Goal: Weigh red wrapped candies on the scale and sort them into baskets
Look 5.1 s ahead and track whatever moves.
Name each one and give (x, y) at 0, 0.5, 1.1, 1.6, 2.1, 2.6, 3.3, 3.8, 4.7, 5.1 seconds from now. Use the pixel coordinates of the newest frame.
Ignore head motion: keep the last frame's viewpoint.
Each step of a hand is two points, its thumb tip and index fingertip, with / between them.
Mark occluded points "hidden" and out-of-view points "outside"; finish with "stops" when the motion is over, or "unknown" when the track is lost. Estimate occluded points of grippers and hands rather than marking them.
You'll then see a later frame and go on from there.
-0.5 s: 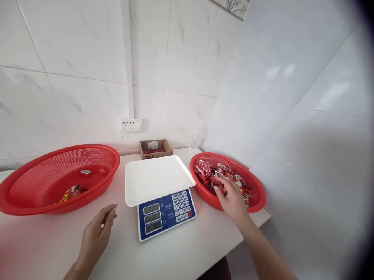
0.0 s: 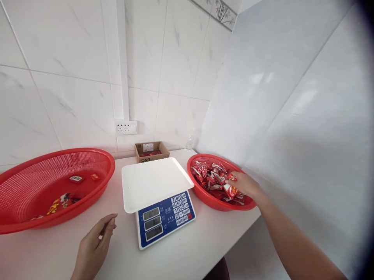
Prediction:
red and yellow snack packet: (231, 191) (175, 171) (173, 178) (177, 174) (177, 174) (159, 180) (156, 180) stops
red snack packet: hidden (183, 172) (161, 179) (160, 177) (211, 160) hidden hidden hidden hidden hidden
right hand: (227, 179)/(228, 179) (180, 163)/(182, 164) (173, 171)/(174, 163) (160, 182)/(157, 174) (209, 160)/(209, 152) (161, 183)/(160, 174) (211, 181)/(208, 182) (202, 187)/(198, 179) (208, 166)/(213, 170) (205, 177)/(209, 180)

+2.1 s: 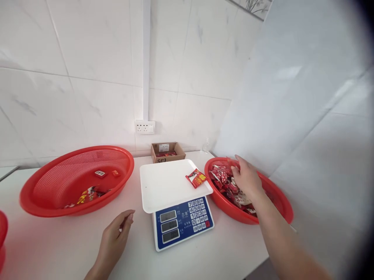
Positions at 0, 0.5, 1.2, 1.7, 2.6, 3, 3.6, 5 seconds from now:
red and yellow snack packet: (196, 178) (179, 182) (174, 181) stops
red and white wrapped candy: hidden hidden hidden hidden hidden hidden (191, 182) (181, 188)
right hand: (232, 165)/(233, 156) (179, 185)/(177, 175) (232, 188)/(229, 188) (222, 193)/(217, 184) (230, 171)/(235, 176) (226, 183)/(231, 187) (191, 176)/(191, 178) (188, 189)/(188, 191)

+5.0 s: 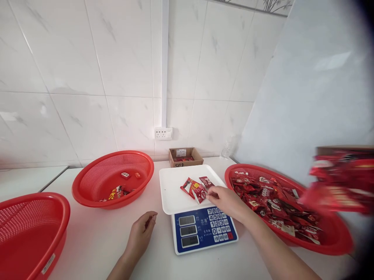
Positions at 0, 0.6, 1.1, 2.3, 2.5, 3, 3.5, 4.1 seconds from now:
yellow wrapped candy: hidden (254, 194) (251, 192) (213, 216) (212, 221) (222, 205) (205, 193) (210, 192)
left hand: (155, 217)/(157, 217) (156, 217)/(157, 217) (155, 216)/(156, 214) (209, 225)/(206, 208) (204, 223)/(209, 223) (194, 248)/(195, 237) (171, 255)/(173, 246) (160, 255)/(161, 247)
right hand: (207, 194)/(207, 197) (188, 194)/(188, 178) (239, 189)/(234, 179) (222, 204)/(218, 208) (214, 220)/(211, 220) (228, 202)/(227, 205) (196, 194)/(197, 181) (251, 207)/(246, 194)

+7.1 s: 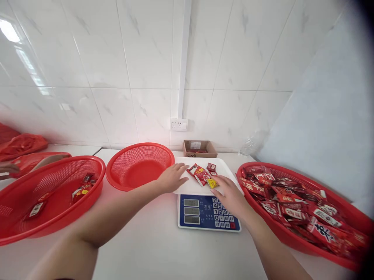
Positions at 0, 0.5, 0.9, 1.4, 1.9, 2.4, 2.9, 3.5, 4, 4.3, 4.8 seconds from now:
red and yellow snack packet: (196, 170) (196, 170) (196, 170) (190, 183) hidden hidden hidden hidden hidden hidden hidden
red and white wrapped candy: (202, 177) (201, 171) (178, 170) (147, 169) stops
small dark red candy: (212, 166) (212, 166) (212, 166) (212, 166) (212, 166) (212, 166) (189, 162) (165, 157) (148, 173) stops
yellow wrapped candy: (212, 183) (215, 182) (214, 181) (196, 179) (173, 153) hidden hidden hidden hidden hidden hidden
left hand: (188, 178)/(189, 167) (198, 172)/(204, 167) (166, 170)/(169, 164) (193, 178)/(195, 170) (160, 175)/(157, 164) (158, 185)/(159, 182) (159, 184)/(160, 180) stops
right hand: (213, 188)/(211, 178) (213, 185)/(211, 174) (210, 182)/(210, 173) (192, 175)/(190, 175) (181, 148)/(178, 148) (195, 170)/(193, 168) (193, 165)/(194, 156) (178, 160)/(175, 150) (247, 178)/(240, 172) (301, 182)/(291, 169) (254, 186)/(247, 172)

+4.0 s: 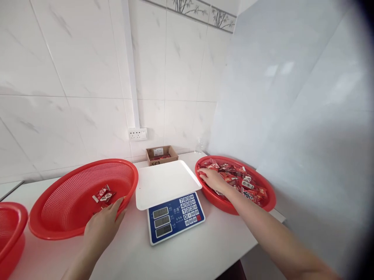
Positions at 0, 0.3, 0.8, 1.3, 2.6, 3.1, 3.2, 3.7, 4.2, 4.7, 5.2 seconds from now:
red candy with gold label: hidden hidden hidden (190, 165) (163, 192) stops
red candy with white label: hidden hidden hidden hidden (242, 185) (231, 164) (207, 165) (159, 179) stops
red packet with black lettering: hidden hidden hidden hidden hidden hidden hidden (179, 172) (181, 172) (194, 184) (177, 259)
left hand: (121, 208)/(121, 199) (122, 207)/(122, 198) (122, 210)/(123, 199) (125, 207)/(125, 198) (125, 210)/(125, 197) (126, 210)/(126, 199) (126, 210)/(127, 199) (114, 225)/(116, 209) (128, 227)/(131, 212) (123, 235)/(127, 222) (185, 269)/outside
right hand: (202, 173)/(196, 169) (232, 166)/(226, 158) (208, 177)/(202, 168) (188, 169)/(189, 159) (236, 188)/(239, 178) (226, 164)/(229, 159) (205, 166)/(207, 160) (175, 165)/(174, 163) (177, 163)/(177, 163) (190, 171)/(190, 171) (184, 241)/(176, 229)

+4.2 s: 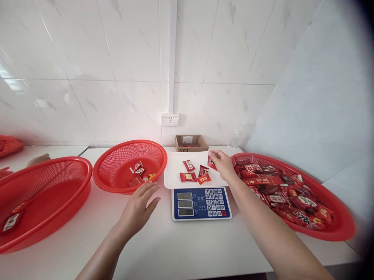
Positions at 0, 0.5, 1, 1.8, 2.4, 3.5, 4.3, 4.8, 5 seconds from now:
red packet with black lettering: (212, 163) (227, 178) (201, 242) (199, 229) (195, 168) (192, 169) stops
left hand: (157, 198)/(160, 187) (153, 203)/(156, 194) (206, 251)/(199, 258) (202, 236)/(198, 237) (193, 168)/(190, 163) (172, 217)/(177, 210) (157, 225)/(162, 218) (168, 230)/(174, 226) (167, 231)/(173, 227)
right hand: (208, 153)/(208, 153) (224, 163)/(223, 163) (208, 228)/(200, 215) (200, 231)/(195, 230) (211, 232)/(204, 226) (204, 222)/(197, 217) (215, 178)/(212, 169) (269, 203)/(268, 196) (261, 202)/(259, 195)

